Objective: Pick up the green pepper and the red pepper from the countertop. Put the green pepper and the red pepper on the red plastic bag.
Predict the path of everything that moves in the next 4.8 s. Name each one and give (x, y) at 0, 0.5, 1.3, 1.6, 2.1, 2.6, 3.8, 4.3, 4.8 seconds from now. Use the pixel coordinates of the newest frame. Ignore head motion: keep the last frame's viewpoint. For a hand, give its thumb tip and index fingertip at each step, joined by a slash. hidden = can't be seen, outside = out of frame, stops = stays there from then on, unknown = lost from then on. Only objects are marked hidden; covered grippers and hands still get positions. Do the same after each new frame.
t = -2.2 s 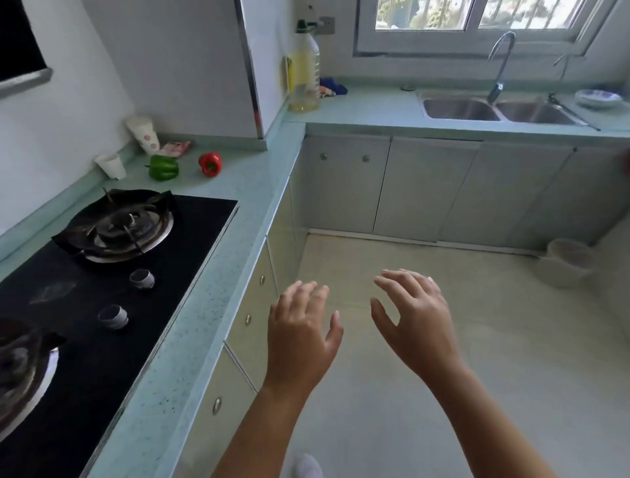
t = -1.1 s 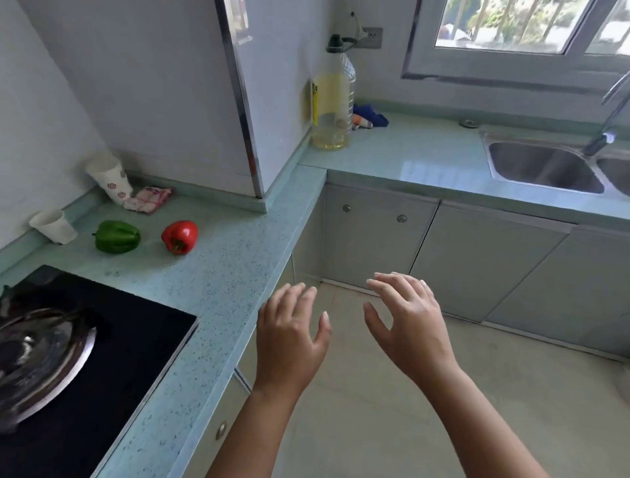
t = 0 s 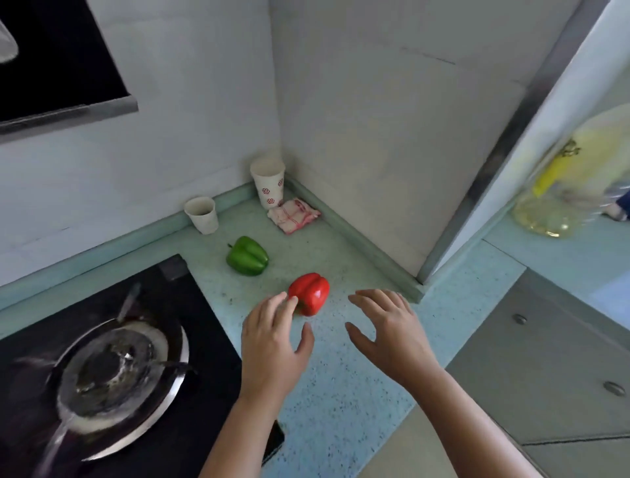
green bell pepper: (247, 256) (247, 256) (247, 256) (251, 255) (250, 257) (251, 257) outside hidden hidden
red bell pepper: (309, 294) (309, 294) (304, 270) (303, 255) (301, 252) (300, 247) (205, 423) outside hidden
left hand: (307, 323)/(293, 303) (274, 303)/(261, 293) (268, 255)/(254, 250) (270, 258)/(248, 241) (272, 258)/(240, 237) (274, 257)/(234, 239) outside unknown
right hand: (347, 325)/(351, 301) (312, 313)/(306, 281) (296, 275)/(294, 248) (294, 260)/(296, 234) (292, 256)/(293, 231) (291, 252)/(292, 223) (198, 456)/(169, 391) outside unknown

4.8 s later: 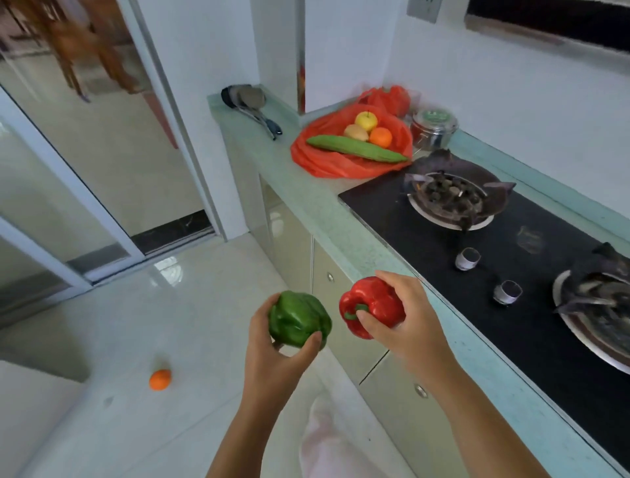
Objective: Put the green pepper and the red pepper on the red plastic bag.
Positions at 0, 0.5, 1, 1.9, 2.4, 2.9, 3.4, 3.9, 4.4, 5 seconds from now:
green bell pepper: (299, 320) (295, 181) (275, 149) (248, 103) (303, 99) (333, 116) (340, 122) stops
red bell pepper: (371, 307) (349, 181) (320, 151) (293, 110) (340, 121) (364, 148) (368, 155) stops
left hand: (322, 340)/(288, 295) (309, 196)/(287, 161) (287, 159)/(269, 137) (253, 113)/(251, 94) (306, 108)/(310, 91) (334, 127)/(340, 108) (338, 135)/(347, 114) (339, 136)/(349, 114) (344, 113)/(351, 106) (335, 102)/(349, 99)
right hand: (356, 315)/(371, 272) (337, 184)/(354, 157) (311, 155)/(325, 134) (285, 111)/(303, 97) (333, 118)/(354, 111) (355, 140)/(377, 140) (361, 145)/(381, 147) (360, 142)/(380, 145) (363, 134)/(380, 134) (341, 102)/(357, 107)

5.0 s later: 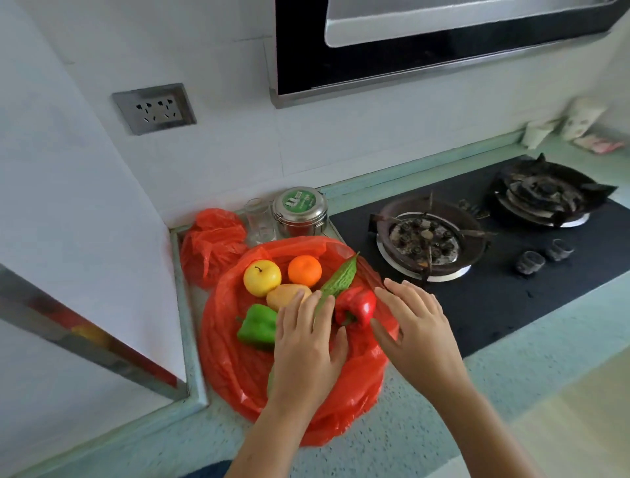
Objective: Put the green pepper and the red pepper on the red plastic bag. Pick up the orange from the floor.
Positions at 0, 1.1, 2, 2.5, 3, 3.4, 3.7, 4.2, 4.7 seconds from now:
left hand: (340, 325)/(329, 297) outside unknown
right hand: (373, 317)/(375, 292) outside unknown

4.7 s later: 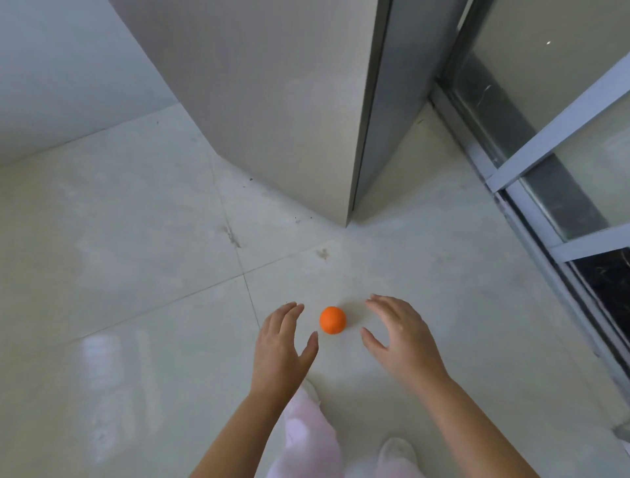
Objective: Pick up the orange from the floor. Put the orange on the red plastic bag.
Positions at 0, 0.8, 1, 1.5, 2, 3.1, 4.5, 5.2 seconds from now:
orange: (333, 319) (331, 321) (328, 322) (332, 309) (306, 266) hidden hidden hidden
left hand: (313, 334)/(301, 308) (312, 328)/(303, 312) (313, 330)/(303, 315) (320, 319)/(309, 299) (257, 293)/(244, 263) unknown
right hand: (365, 325)/(366, 304) (329, 331)/(326, 306) (325, 333)/(322, 307) (326, 319)/(327, 293) (295, 285)/(302, 235) unknown

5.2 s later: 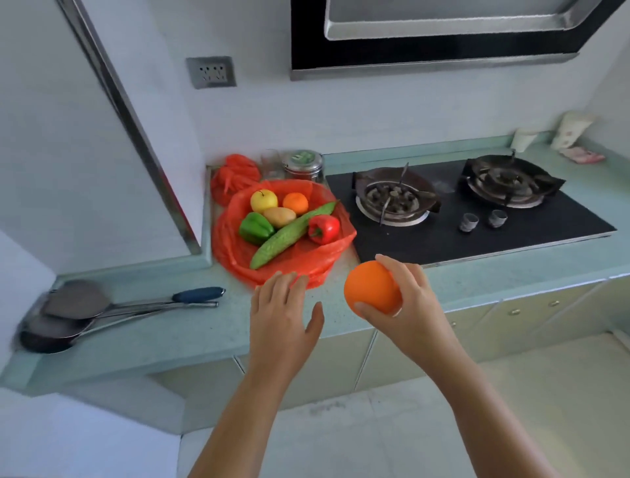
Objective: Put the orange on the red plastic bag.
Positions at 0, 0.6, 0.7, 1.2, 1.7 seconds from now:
orange: (374, 290) (308, 257) (306, 248) (298, 238) (299, 240)
left hand: (315, 301)/(303, 281) (271, 279)/(262, 268) (274, 267)/(264, 257) (279, 246)/(270, 239) (282, 240)/(274, 234)
right hand: (355, 303)/(375, 251) (295, 269)/(308, 234) (295, 258)/(307, 225) (291, 249)/(296, 222) (292, 248)/(300, 225)

